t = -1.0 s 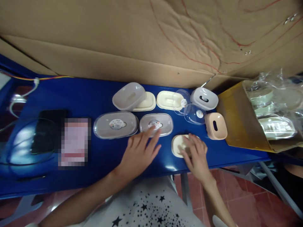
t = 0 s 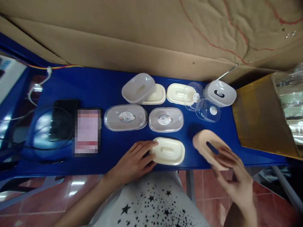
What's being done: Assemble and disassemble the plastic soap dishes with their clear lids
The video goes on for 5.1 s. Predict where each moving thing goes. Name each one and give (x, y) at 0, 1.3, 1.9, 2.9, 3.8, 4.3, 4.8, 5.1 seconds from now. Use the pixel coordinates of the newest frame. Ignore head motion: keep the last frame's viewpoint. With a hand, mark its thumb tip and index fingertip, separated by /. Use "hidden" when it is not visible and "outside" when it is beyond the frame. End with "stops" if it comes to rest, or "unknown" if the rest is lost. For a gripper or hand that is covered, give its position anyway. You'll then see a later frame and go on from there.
peach slotted tray: (212, 149) (159, 152) (163, 152) (157, 151) (147, 153) (144, 137) (142, 130) (142, 130)
medium clear lid: (208, 110) (208, 110) (206, 125) (157, 150) (147, 152) (144, 136) (143, 128) (143, 128)
small cream base: (181, 94) (181, 94) (181, 94) (181, 94) (181, 94) (181, 94) (184, 94) (194, 130)
small clear lid: (194, 96) (194, 96) (194, 96) (194, 96) (194, 96) (202, 113) (208, 118) (211, 122)
left hand: (154, 159)/(154, 158) (145, 159)/(151, 151) (151, 161)/(154, 153) (151, 164)/(151, 142) (141, 162)/(144, 149) (134, 148)/(136, 141) (149, 156)/(156, 152) (169, 166)/(174, 156)
right hand: (213, 166)/(215, 159) (180, 154)/(175, 148) (203, 134)/(207, 117) (159, 164)/(156, 145) (159, 165)/(154, 146) (194, 124)/(198, 120) (190, 105)/(188, 103) (201, 149)/(198, 144)

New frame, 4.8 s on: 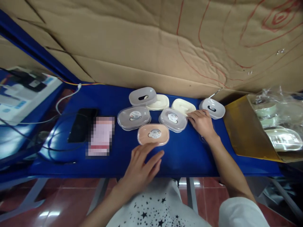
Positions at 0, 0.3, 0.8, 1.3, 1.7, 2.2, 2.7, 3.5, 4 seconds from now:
small cream base: (184, 108) (193, 135) (171, 159) (166, 154) hidden hidden hidden hidden hidden
small grey slotted tray: (213, 108) (213, 108) (212, 108) (187, 150) (169, 157) (169, 156) (170, 155) (177, 152) (185, 147)
small clear lid: (204, 128) (207, 131) (207, 131) (207, 131) (207, 131) (207, 131) (205, 130) (179, 154) (187, 148)
left hand: (155, 158)/(162, 152) (173, 168)/(177, 157) (161, 169)/(165, 166) (160, 168)/(163, 154) (158, 168)/(163, 160) (151, 166)/(162, 160) (160, 162)/(166, 153) (165, 160)/(170, 144) (166, 162)/(171, 150)
right hand: (189, 116)/(187, 115) (200, 153)/(197, 148) (212, 117)/(211, 110) (193, 166)/(189, 159) (174, 173)/(165, 166) (172, 174)/(164, 170) (202, 138)/(214, 128) (183, 167)/(182, 151) (191, 162)/(193, 146)

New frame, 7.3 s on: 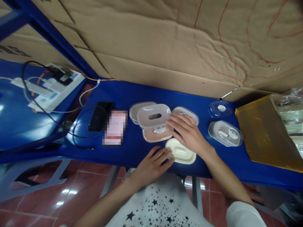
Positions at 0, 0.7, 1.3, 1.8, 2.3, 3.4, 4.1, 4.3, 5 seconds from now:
peach slotted tray: (157, 134) (157, 134) (157, 134) (157, 134) (157, 134) (157, 134) (157, 134) (157, 134) (163, 140)
medium clear lid: (158, 132) (158, 132) (158, 132) (158, 132) (158, 132) (158, 132) (158, 132) (158, 132) (164, 139)
grey slotted tray: (154, 116) (173, 156) (172, 154) (173, 152) (173, 153) (180, 151) (177, 152) (178, 151) (202, 127)
clear lid: (221, 108) (221, 108) (221, 108) (221, 108) (221, 108) (193, 144) (178, 152) (179, 150) (203, 125)
left hand: (169, 164)/(174, 160) (162, 167)/(164, 159) (158, 165)/(163, 162) (160, 163)/(165, 160) (159, 163)/(164, 162) (170, 164)/(172, 160) (167, 162)/(169, 156) (167, 161)/(171, 156) (161, 150)/(162, 139)
right hand: (172, 132)/(165, 124) (182, 172)/(176, 166) (185, 167)/(176, 162) (184, 165)/(178, 159) (182, 168)/(176, 162) (193, 156)/(192, 135) (178, 163)/(175, 145) (178, 163)/(173, 151) (188, 143)/(192, 129)

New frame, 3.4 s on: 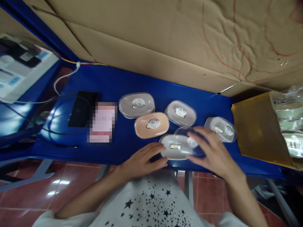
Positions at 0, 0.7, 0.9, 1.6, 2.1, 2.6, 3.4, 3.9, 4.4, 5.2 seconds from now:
large clear lid: (137, 104) (137, 104) (137, 104) (137, 104) (137, 104) (137, 104) (137, 102) (134, 86) (134, 77) (134, 77)
large grey slotted tray: (137, 106) (137, 106) (137, 106) (137, 106) (137, 106) (137, 106) (137, 106) (137, 106) (141, 105) (142, 95)
peach slotted tray: (151, 125) (151, 125) (151, 125) (157, 136) (157, 143) (159, 137) (174, 127) (171, 131) (177, 132) (193, 143)
medium clear lid: (152, 124) (152, 124) (152, 124) (158, 135) (162, 119) (171, 106) stops
grey slotted tray: (175, 147) (172, 148) (173, 147) (199, 122) (202, 123) stops
clear lid: (189, 141) (173, 147) (174, 146) (200, 121) (203, 122) stops
left hand: (165, 162)/(168, 158) (162, 159)/(164, 153) (162, 158)/(166, 153) (155, 148)/(157, 137) (157, 156)/(160, 151) (156, 151)/(161, 146) (137, 119)/(136, 102) (135, 96)/(133, 82) (143, 115)/(147, 107) (138, 130)/(144, 127)
right hand: (189, 153)/(189, 133) (173, 159)/(171, 142) (173, 159)/(168, 148) (184, 139)/(190, 125) (168, 131)/(164, 117) (164, 151)/(158, 140) (177, 139)/(174, 137) (166, 136)/(163, 134) (177, 144)/(170, 139) (194, 153)/(191, 144)

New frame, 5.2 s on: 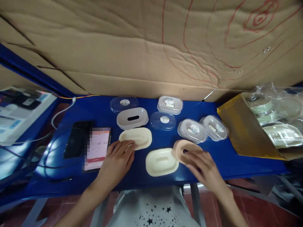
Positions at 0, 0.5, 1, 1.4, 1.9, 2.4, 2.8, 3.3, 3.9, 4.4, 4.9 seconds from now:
large cream base: (136, 138) (128, 140) stops
peach slotted tray: (187, 152) (189, 151) (189, 151) (189, 151) (178, 161) stops
medium cream base: (162, 162) (161, 160) (154, 156) (154, 155) (142, 161) stops
small grey slotted tray: (214, 128) (214, 128) (214, 128) (214, 128) (214, 128) (214, 128) (214, 128) (214, 128) (208, 137) (216, 123) (211, 112)
small clear lid: (216, 127) (216, 127) (216, 127) (216, 127) (216, 127) (208, 124) (212, 130) (212, 118) (212, 123) stops
grey slotted tray: (192, 131) (192, 131) (188, 127) (189, 127) (185, 124) (187, 119) stops
clear lid: (194, 130) (193, 116) (192, 106) stops
left hand: (132, 150)/(137, 145) (172, 172)/(177, 166) (167, 176)/(173, 171) (179, 173)/(187, 167) (174, 175)/(179, 172) (173, 176)/(179, 174) (174, 176)/(179, 175) (172, 175)/(179, 174) (173, 177)/(180, 175) (174, 177)/(180, 175) (141, 171)/(144, 162)
right hand: (189, 162)/(184, 154) (192, 127)/(193, 113) (187, 136)/(186, 129) (186, 136)/(185, 128) (185, 133)/(182, 125) (198, 128)/(202, 116) (210, 135)/(210, 122) (214, 120)/(211, 115) (213, 143)/(209, 135) (212, 133)/(210, 125) (183, 160)/(176, 149)

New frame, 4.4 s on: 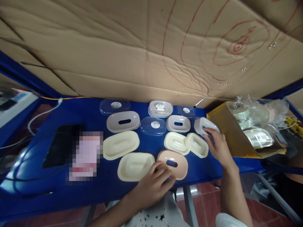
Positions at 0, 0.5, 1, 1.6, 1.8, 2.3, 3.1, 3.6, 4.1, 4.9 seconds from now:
peach slotted tray: (172, 165) (172, 164) (183, 164) (183, 164) (183, 164) (166, 164) (145, 171) (141, 166) (143, 166) (147, 166)
medium cream base: (136, 167) (138, 168) (147, 167) (152, 170) (152, 167) (144, 168) hidden hidden hidden hidden
medium clear lid: (153, 126) (153, 126) (153, 126) (153, 126) (153, 126) (153, 126) (153, 126) (153, 126) (155, 129) (151, 165)
small grey slotted tray: (206, 127) (201, 117) stops
left hand: (169, 181)/(175, 179) (136, 177)/(139, 167) (132, 163)/(136, 152) (149, 183)/(153, 169) (148, 180)/(154, 164) (147, 180)/(144, 158) (141, 181)/(147, 164) (135, 182)/(140, 169) (138, 180)/(141, 168) (138, 182)/(141, 175)
right hand: (203, 136)/(201, 129) (178, 163)/(171, 153) (189, 168)/(181, 157) (184, 172)/(181, 155) (186, 174)/(181, 157) (169, 176)/(163, 160) (151, 182)/(142, 174) (153, 177)/(143, 166) (157, 139)/(155, 127) (159, 175)/(154, 171)

